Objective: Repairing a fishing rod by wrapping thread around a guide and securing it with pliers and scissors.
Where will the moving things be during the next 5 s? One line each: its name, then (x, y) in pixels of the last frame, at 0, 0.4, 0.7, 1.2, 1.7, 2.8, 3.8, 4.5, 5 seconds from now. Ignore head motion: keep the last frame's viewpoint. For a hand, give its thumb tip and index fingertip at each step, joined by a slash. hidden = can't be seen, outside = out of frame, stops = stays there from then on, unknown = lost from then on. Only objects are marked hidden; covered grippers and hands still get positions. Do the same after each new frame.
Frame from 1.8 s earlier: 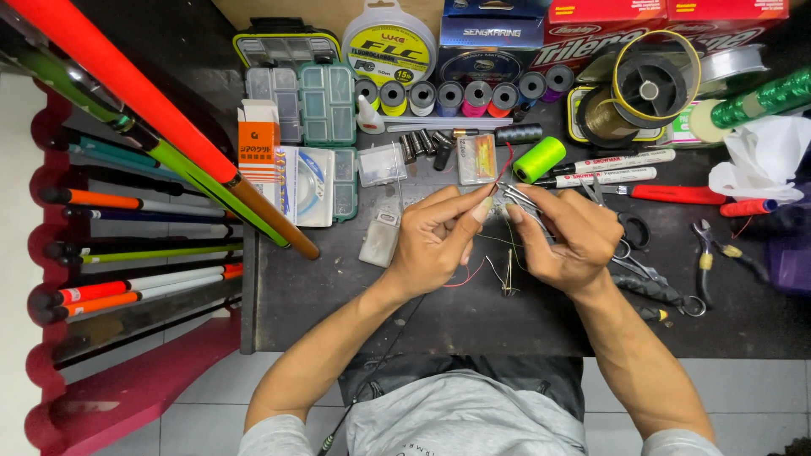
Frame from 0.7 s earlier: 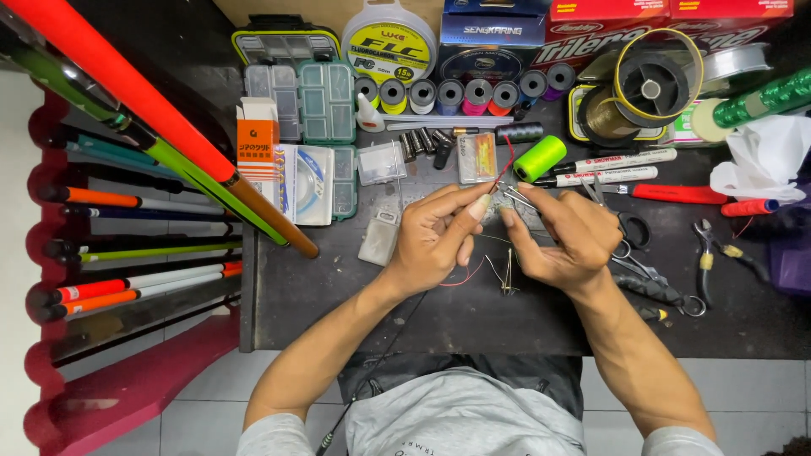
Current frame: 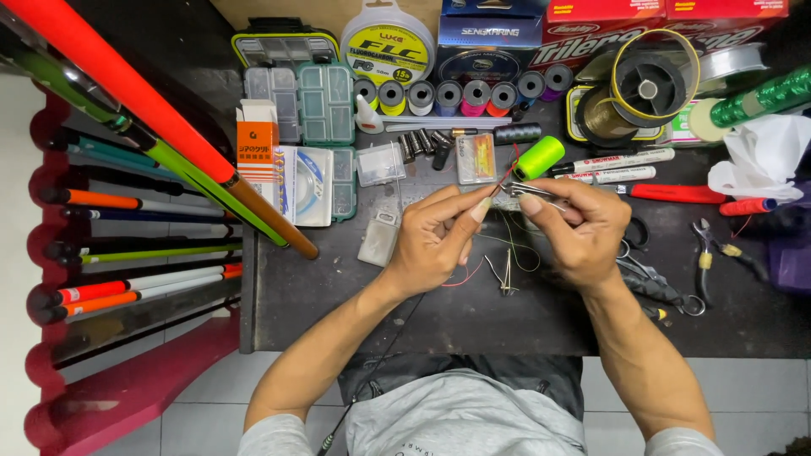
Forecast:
right hand: (526, 199)/(524, 186) (535, 189)/(521, 180) (511, 203)/(524, 181) (508, 204)/(515, 186) (521, 203)/(522, 188) (505, 206)/(518, 184) (538, 184)/(523, 182) (508, 204)/(522, 180) (507, 201)/(517, 183)

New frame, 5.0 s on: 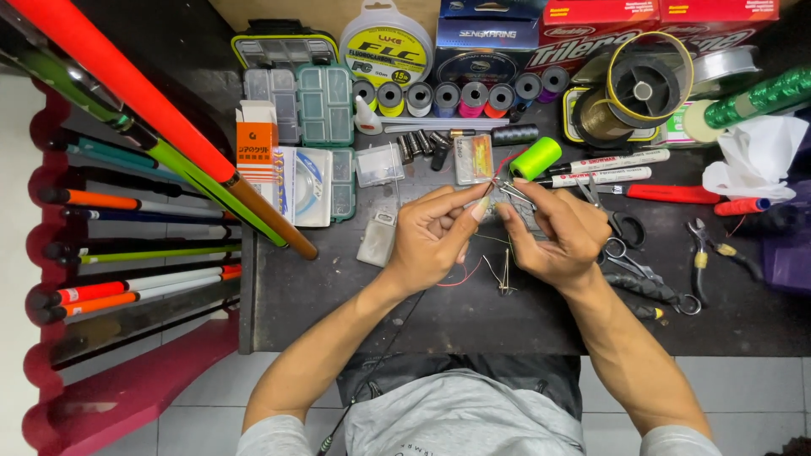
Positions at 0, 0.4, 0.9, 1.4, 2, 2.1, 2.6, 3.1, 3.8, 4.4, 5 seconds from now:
large silver nail clipper: (521, 199) (530, 190) (522, 183) (521, 195) (519, 201) (521, 201) (523, 187) (524, 193) (520, 198) (534, 178) (591, 178)
short piece of red cord: (507, 160) (509, 163) (514, 164) (505, 159) (502, 160) (502, 160) (516, 167) (504, 160) (503, 160) (510, 170) (552, 155)
right hand: (505, 200)/(515, 182) (523, 195)/(521, 184) (531, 179)/(522, 183) (501, 202)/(516, 182) (505, 196)/(513, 181) (507, 196)/(512, 182) (534, 179)/(532, 191) (505, 201)/(519, 179) (506, 198)/(515, 181) (545, 171)/(539, 180) (590, 177)/(589, 173)

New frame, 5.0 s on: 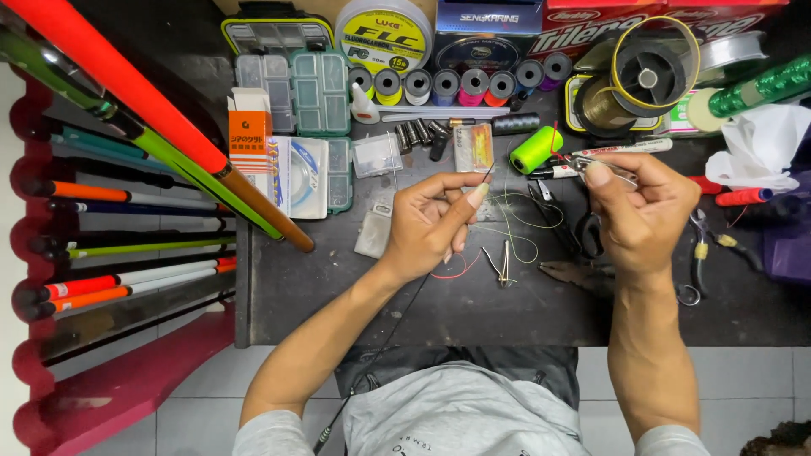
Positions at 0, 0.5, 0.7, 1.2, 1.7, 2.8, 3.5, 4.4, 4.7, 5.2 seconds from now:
thin black fishing rod tip section: (411, 303) (410, 312) (411, 316) (406, 326) (373, 337) (401, 325) (390, 328) (393, 327) (393, 327) (387, 330)
large silver nail clipper: (596, 167) (589, 218) (616, 219) (641, 229) (546, 217) (432, 173) (430, 182) (428, 180) (428, 181) (416, 168)
short piece of red cord: (555, 143) (548, 195) (563, 204) (553, 201) stops
left hand: (479, 196)/(487, 183) (486, 203)/(494, 194) (487, 209)/(496, 198) (478, 221)/(485, 213) (409, 232)/(419, 220) (502, 240)/(510, 223) (502, 252)/(513, 241) (501, 250)/(513, 239) (501, 248)/(512, 237) (502, 256)/(512, 244)
right hand: (594, 166)/(593, 162) (580, 224)/(587, 209) (604, 221)/(610, 206) (627, 232)/(636, 216) (541, 217)/(541, 210) (431, 183)/(444, 156) (425, 193)/(437, 171) (428, 189)/(437, 167) (429, 188)/(437, 169) (418, 175)/(432, 159)

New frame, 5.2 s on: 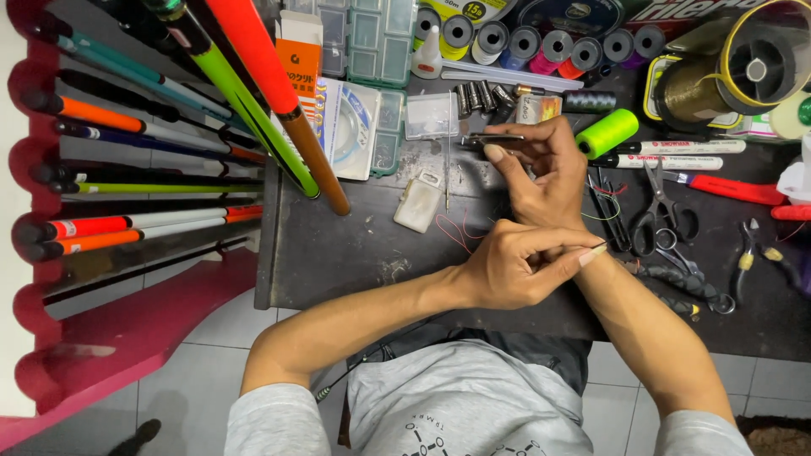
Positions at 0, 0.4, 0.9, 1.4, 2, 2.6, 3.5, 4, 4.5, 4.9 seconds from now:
thin black fishing rod tip section: (441, 314) (434, 317) (432, 317) (431, 317) (434, 314) (459, 301) stops
large silver nail clipper: (492, 139) (470, 118) (464, 119) (464, 119) (467, 120) (594, 117) (662, 219) (650, 215) stops
left hand: (582, 250)/(599, 239) (580, 251)/(596, 238) (580, 250)/(595, 237) (579, 250)/(596, 237) (578, 249)/(596, 231) (571, 218)/(587, 195) (571, 205)/(585, 187) (576, 206)/(590, 188) stops
right hand: (493, 148)/(513, 131) (465, 125)/(486, 117) (458, 126)/(477, 116) (457, 126)/(476, 117) (459, 124)/(476, 115) (590, 126)/(622, 118) (661, 241)/(718, 245) (649, 240)/(704, 240) (645, 236)/(701, 240) (644, 234)/(701, 242)

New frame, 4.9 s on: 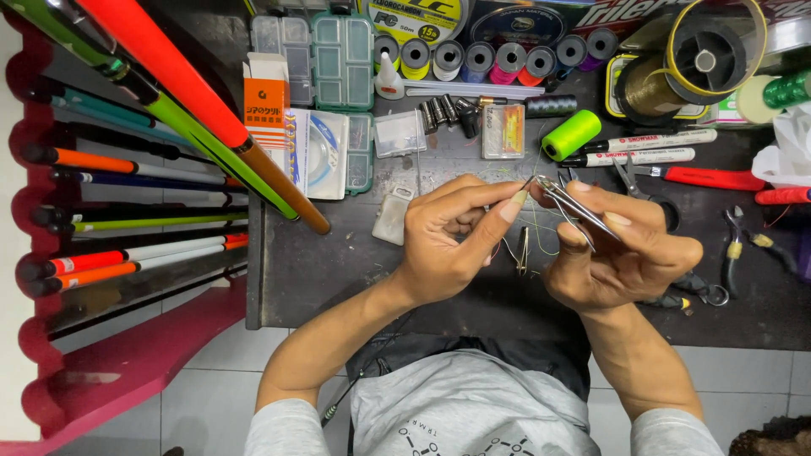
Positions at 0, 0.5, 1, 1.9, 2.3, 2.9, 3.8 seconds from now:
large silver nail clipper: (574, 208) (569, 210) (569, 210) (528, 174) hidden hidden (477, 256)
left hand: (513, 206)/(524, 191) (513, 203)/(519, 192) (513, 203)/(519, 192) (503, 200)/(510, 184) (494, 193)/(502, 176) (495, 195)/(502, 179) (496, 204)/(508, 197)
right hand: (575, 229)/(627, 232) (568, 233)/(622, 234) (562, 232)/(621, 237) (516, 192)/(540, 148) (460, 240)/(494, 242) (460, 244)/(489, 244) (475, 221)/(488, 236)

